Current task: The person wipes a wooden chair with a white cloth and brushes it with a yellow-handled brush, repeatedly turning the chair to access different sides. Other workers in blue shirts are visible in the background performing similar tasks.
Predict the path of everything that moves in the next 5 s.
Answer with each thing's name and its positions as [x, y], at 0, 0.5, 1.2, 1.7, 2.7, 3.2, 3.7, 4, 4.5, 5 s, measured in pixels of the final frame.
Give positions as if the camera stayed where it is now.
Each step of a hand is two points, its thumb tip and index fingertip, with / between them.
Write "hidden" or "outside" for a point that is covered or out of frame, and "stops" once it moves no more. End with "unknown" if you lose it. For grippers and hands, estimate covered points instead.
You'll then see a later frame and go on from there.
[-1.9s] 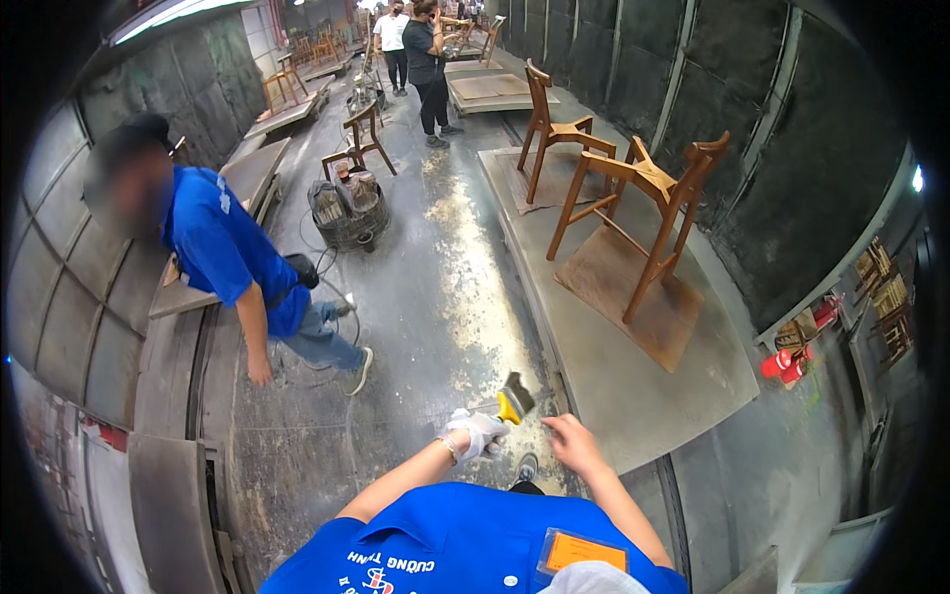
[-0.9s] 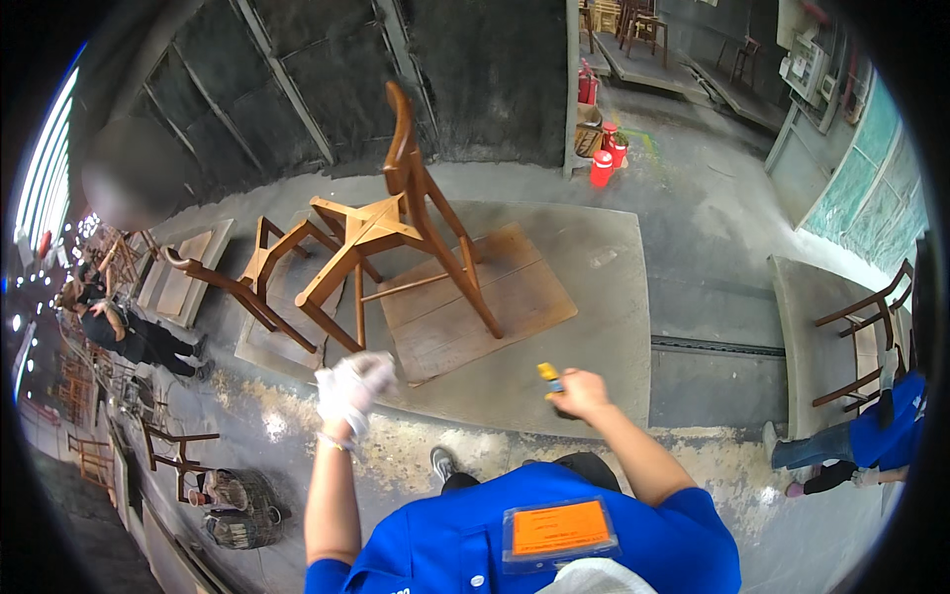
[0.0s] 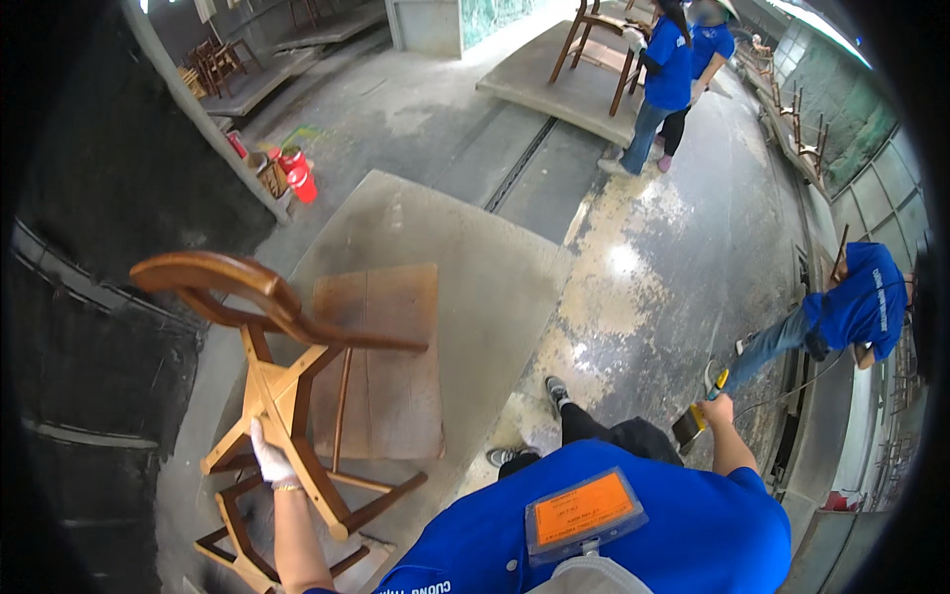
yellow-handled brush: [701, 411] [667, 379] [659, 443] [412, 236] [146, 386] [284, 274] [205, 330] [220, 374] [154, 295] [133, 354]
wooden chair frame: [294, 389] [291, 372] [312, 349] [306, 360] [294, 340] [291, 352] stops
left hand: [253, 420]/[268, 407] [263, 393]/[276, 382] [327, 353]/[344, 339] [349, 439]/[316, 439] [353, 434]/[319, 430] [349, 438]/[317, 431] [345, 435]/[315, 435] [345, 433]/[314, 433] [348, 433]/[324, 433] [349, 432]/[324, 431]
right hand: [698, 402]/[711, 403] [666, 370]/[673, 370] [653, 437]/[658, 440] [416, 234]/[401, 219] [166, 396]/[160, 403] [301, 265]/[296, 268] [227, 330]/[223, 333] [232, 363]/[230, 371] [169, 305]/[166, 309] [147, 366]/[142, 368]

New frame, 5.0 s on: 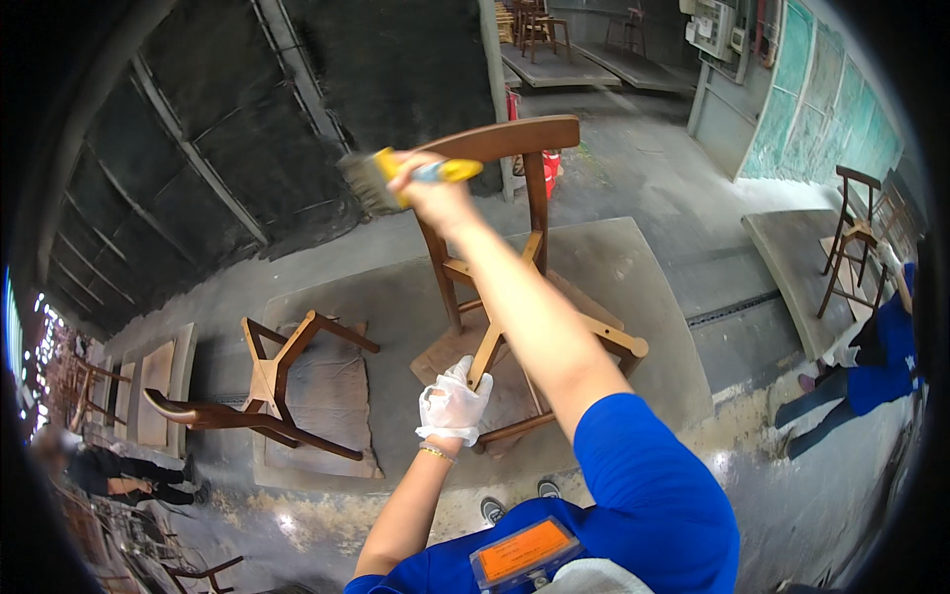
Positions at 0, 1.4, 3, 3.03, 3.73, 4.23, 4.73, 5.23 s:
yellow-handled brush: [401, 174] [645, 382] [556, 343] [572, 318] [583, 250] [727, 488] [648, 561] outside
wooden chair frame: [505, 297] [506, 291] [504, 294] [506, 296] [516, 278] [531, 268] [539, 281] [542, 283]
left hand: [487, 378]/[466, 360] [411, 305]/[403, 285] [431, 277]/[424, 266] [434, 280]/[426, 269] [442, 278]/[440, 272] [462, 272]/[459, 243] [466, 271]/[467, 229] [485, 271]/[481, 229]
right hand: [401, 191]/[400, 189] [648, 380]/[655, 380] [549, 359]/[547, 366] [557, 341]/[554, 346] [586, 268]/[581, 268] [721, 488]/[723, 494] outside outside

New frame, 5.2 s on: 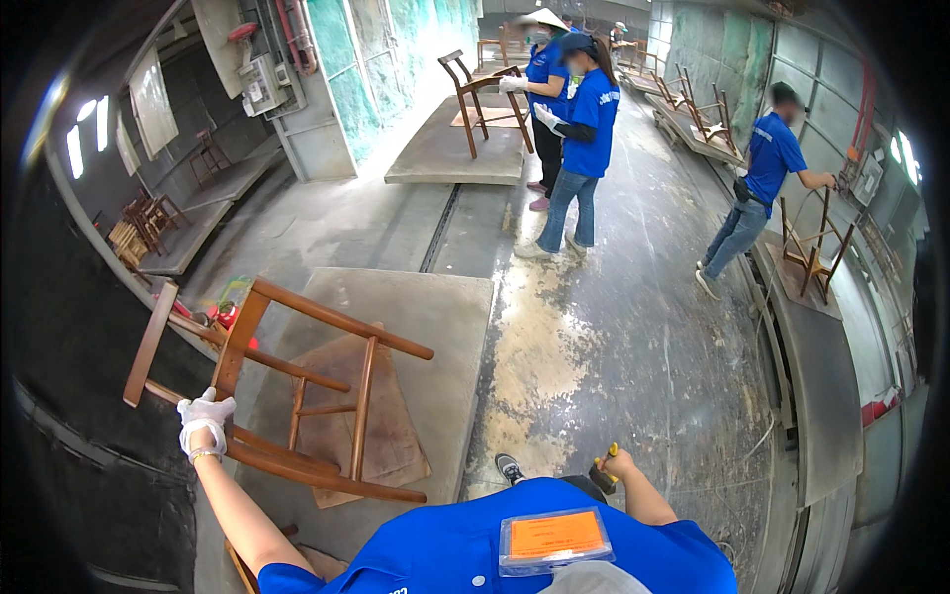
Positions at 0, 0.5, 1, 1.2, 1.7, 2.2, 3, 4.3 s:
yellow-handled brush: [606, 466] [599, 458] [593, 451] [594, 441] [596, 418] [582, 417] hidden [495, 381]
wooden chair frame: [264, 379] [266, 372] [268, 361] [269, 358] [271, 350] [272, 348] [277, 335] [276, 334]
left hand: [231, 407]/[210, 390] [231, 401]/[212, 383] [233, 394]/[217, 381] [233, 395]/[217, 382] [229, 392]/[213, 378] [231, 382]/[216, 371] [237, 370]/[224, 361] [240, 329]/[238, 342]
right hand: [597, 469]/[601, 465] [588, 484]/[597, 481] [580, 464]/[592, 461] [582, 458]/[592, 454] [584, 432]/[594, 426] [574, 430]/[584, 426] [575, 427]/[587, 424] [498, 387]/[496, 385]

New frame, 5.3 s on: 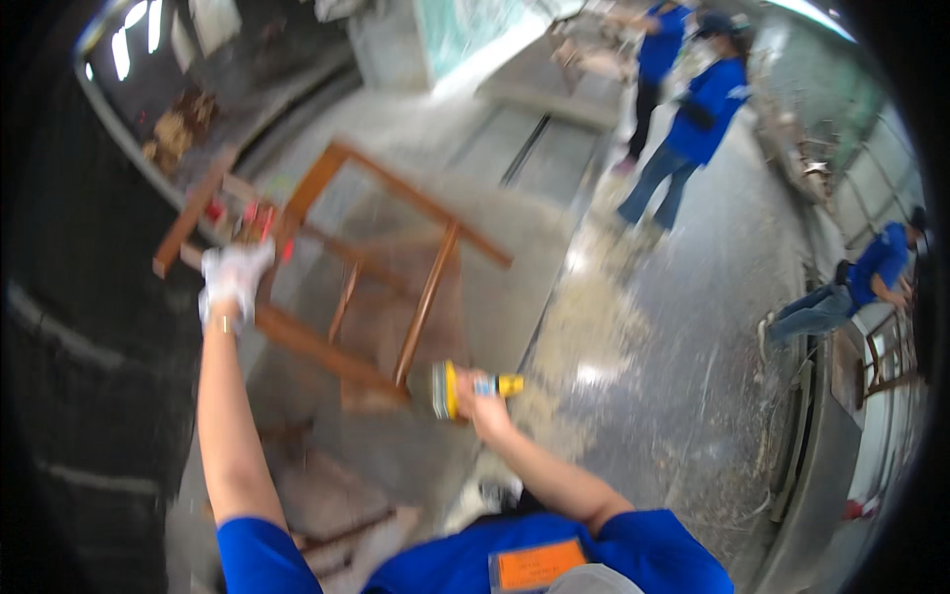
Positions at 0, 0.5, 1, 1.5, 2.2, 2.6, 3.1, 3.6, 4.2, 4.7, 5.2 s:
yellow-handled brush: [463, 388] [449, 392] [458, 390] [452, 316] [469, 190] [459, 157] [653, 318] [682, 363] [680, 382] [626, 313] [533, 149]
wooden chair frame: [327, 252] [340, 269] [340, 252] [351, 253] [331, 245] [334, 227] [369, 212] [389, 218] [382, 217] [403, 212] [368, 213]
left hand: [258, 262]/[264, 255] [290, 240]/[279, 249] [305, 245]/[284, 250] [305, 246]/[286, 248] [281, 273]/[254, 278] [312, 275]/[274, 282] [374, 262]/[376, 270] [402, 250]/[404, 252] [409, 268]/[408, 280] [340, 242]/[364, 263] [286, 200]/[318, 228]
right hand: [463, 390]/[466, 385] [451, 398]/[457, 399] [450, 399]/[456, 402] [467, 315]/[467, 315] [472, 200]/[477, 196] [462, 165]/[471, 162] [646, 306]/[655, 308] [679, 361]/[681, 357] [666, 393]/[671, 391] [619, 312]/[624, 314] [535, 156]/[544, 154]

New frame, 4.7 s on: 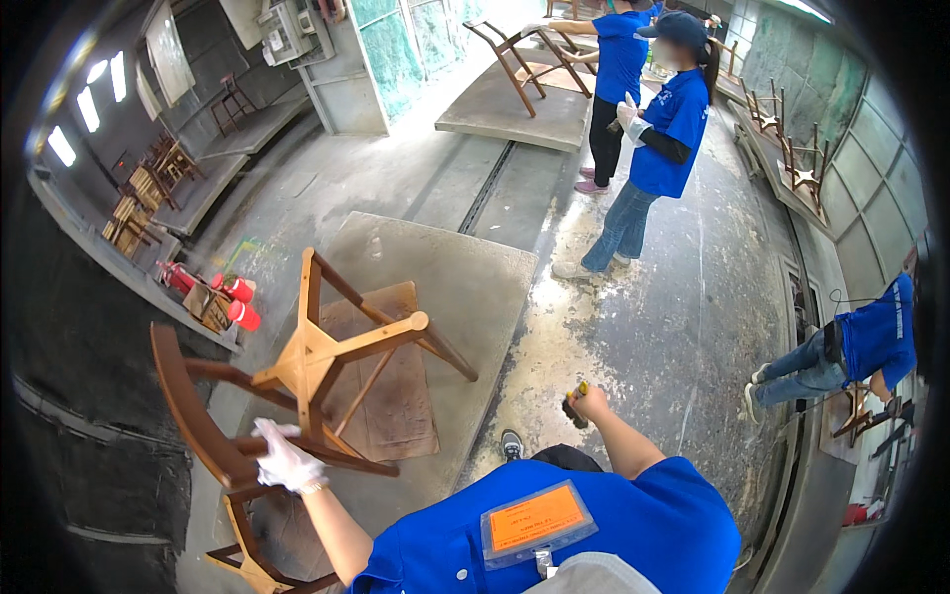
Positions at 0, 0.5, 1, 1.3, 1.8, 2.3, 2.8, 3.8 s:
yellow-handled brush: [576, 401] [442, 277] [504, 339] [431, 302] [404, 284] [319, 388] [307, 359] [473, 283]
wooden chair frame: [315, 371] [284, 374] [283, 363] [283, 356] [285, 346] [287, 343] [288, 335] [305, 333]
left hand: [261, 420]/[286, 432] [207, 388]/[241, 407] [192, 374]/[208, 389] [188, 370]/[201, 384] [199, 366]/[223, 381] [223, 357]/[239, 371] [179, 345]/[199, 356] [182, 338]/[202, 356]
right hand: [568, 401]/[575, 401] [445, 285]/[455, 281] [497, 334]/[501, 327] [433, 313]/[440, 309] [397, 296]/[399, 296] [331, 400]/[337, 397] [321, 355]/[319, 361] [466, 287]/[470, 285]

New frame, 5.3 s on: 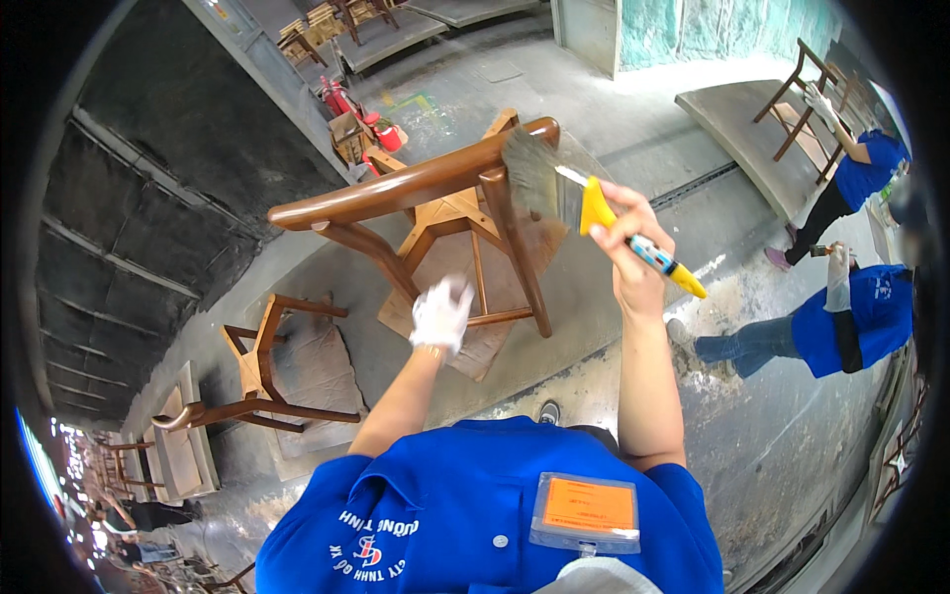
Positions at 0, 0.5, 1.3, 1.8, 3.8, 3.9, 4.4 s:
yellow-handled brush: [601, 212] [548, 219] [379, 255] [456, 240] [601, 263] [629, 310] [629, 290]
wooden chair frame: [450, 220] [450, 220] [450, 220] [450, 220] [436, 188] [432, 177] [429, 167]
left hand: [468, 294]/[457, 288] [401, 446]/[398, 448] [382, 435]/[381, 431] [372, 437]/[370, 429] [343, 145]/[353, 158] [352, 143]/[361, 160] [366, 143]/[374, 159]
right hand: [604, 234]/[616, 245] [518, 238]/[509, 249] [373, 266]/[363, 281] [446, 259]/[460, 269] [597, 267]/[610, 266] [625, 308]/[636, 306] [625, 283]/[635, 284]

